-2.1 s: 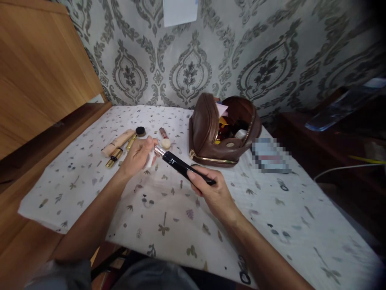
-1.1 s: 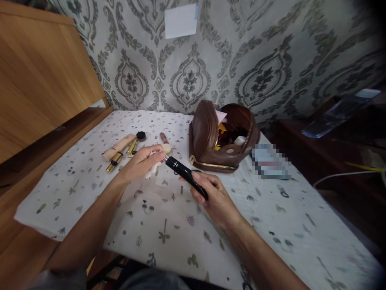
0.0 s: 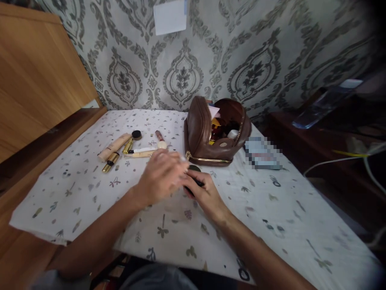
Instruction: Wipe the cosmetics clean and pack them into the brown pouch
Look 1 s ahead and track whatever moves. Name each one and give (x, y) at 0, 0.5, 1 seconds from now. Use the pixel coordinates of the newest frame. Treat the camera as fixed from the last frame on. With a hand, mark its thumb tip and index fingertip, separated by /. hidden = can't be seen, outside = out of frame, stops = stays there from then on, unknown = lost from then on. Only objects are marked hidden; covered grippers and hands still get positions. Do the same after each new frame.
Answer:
black cosmetic tube with silver cap: (193, 182) (171, 176) (170, 163)
white wipe: (152, 159) (156, 162) (165, 172)
left hand: (180, 168)/(179, 164) (150, 140)/(163, 153) (182, 168)/(179, 172)
right hand: (179, 171)/(187, 191) (173, 181)/(174, 189) (184, 173)/(184, 182)

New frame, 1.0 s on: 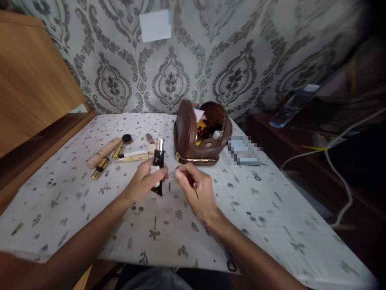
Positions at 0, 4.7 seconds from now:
right hand: (171, 173)/(172, 182) (208, 122)/(204, 122)

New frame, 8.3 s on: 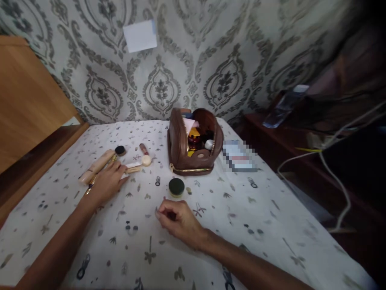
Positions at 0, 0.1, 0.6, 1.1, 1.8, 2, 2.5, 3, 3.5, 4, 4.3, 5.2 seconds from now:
white wipe: hidden hidden (145, 197) (163, 196) (137, 171) (128, 174) (149, 183) (156, 203) (125, 198) (148, 205) (159, 214) (117, 202)
pale yellow cosmetic tube with metallic cap: (132, 170) (132, 170) (155, 194) (156, 179) (154, 201) (152, 192) (154, 203) (153, 195) (148, 201) (142, 187) (160, 202) (158, 196)
left hand: (128, 175)/(127, 172) (127, 175)/(125, 172) (158, 190)/(158, 191) (172, 195)/(158, 169) (146, 160)/(149, 166) (135, 166)/(139, 163) (146, 177)/(149, 179) (165, 206)/(158, 190) (132, 181)/(130, 183) (163, 208)/(162, 201) (163, 216)/(153, 210) (129, 200)/(126, 196)
right hand: (155, 214)/(164, 221) (157, 215)/(165, 222) (157, 219)/(152, 206) (161, 222)/(160, 221) (159, 224)/(148, 219) (164, 222)/(158, 214) (156, 238)/(144, 223) (159, 220)/(165, 224) (158, 222)/(159, 228) (157, 222)/(158, 221) (165, 212)/(162, 209) (168, 206)/(162, 197)

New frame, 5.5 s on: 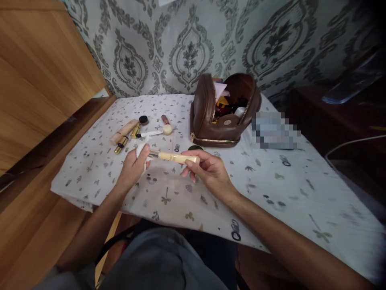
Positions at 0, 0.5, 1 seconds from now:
pale yellow cosmetic tube with metallic cap: (174, 157) (176, 158) (181, 153)
left hand: (149, 145)/(147, 159) (152, 151)/(152, 151) (158, 149)/(154, 150)
right hand: (185, 160)/(180, 155) (187, 158)/(182, 156) (198, 150)/(190, 150)

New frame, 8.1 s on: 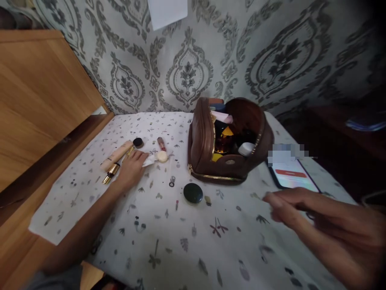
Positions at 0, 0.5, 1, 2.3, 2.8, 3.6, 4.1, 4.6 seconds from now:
white wipe: (149, 160) (143, 178) (162, 207) (142, 204) (137, 203) (126, 191) (123, 183) (157, 209)
white cosmetic tube with black cap: hidden (149, 182) (163, 187) (148, 212) (146, 215) (142, 211) (140, 200) (155, 184)
left hand: (145, 163)/(149, 157) (149, 174)/(152, 179) (170, 209)/(171, 201) (165, 213)/(159, 210) (156, 196)/(149, 207) (136, 175)/(134, 183) (118, 168)/(136, 172) (156, 210)/(164, 192)
right hand: (271, 202)/(268, 206) (168, 218)/(166, 213) (156, 215)/(163, 216) (146, 242)/(156, 221) (138, 246)/(157, 231) (150, 238)/(157, 224) (149, 235)/(162, 218) (153, 225)/(169, 215)

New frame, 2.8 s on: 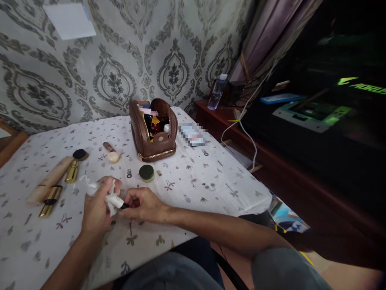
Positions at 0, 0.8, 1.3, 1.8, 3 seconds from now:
white wipe: (100, 192) (83, 188) (77, 188) (122, 193) (101, 186)
white cosmetic tube with black cap: (112, 198) (106, 196) (102, 189) (112, 173) (109, 191)
left hand: (115, 178)/(113, 192) (90, 169)/(90, 181) (65, 174)/(89, 173) (120, 192)/(124, 180) (99, 176)/(112, 180)
right hand: (112, 220)/(127, 209) (119, 205)/(125, 203) (118, 205)/(127, 196) (120, 199)/(132, 190) (122, 198)/(125, 200)

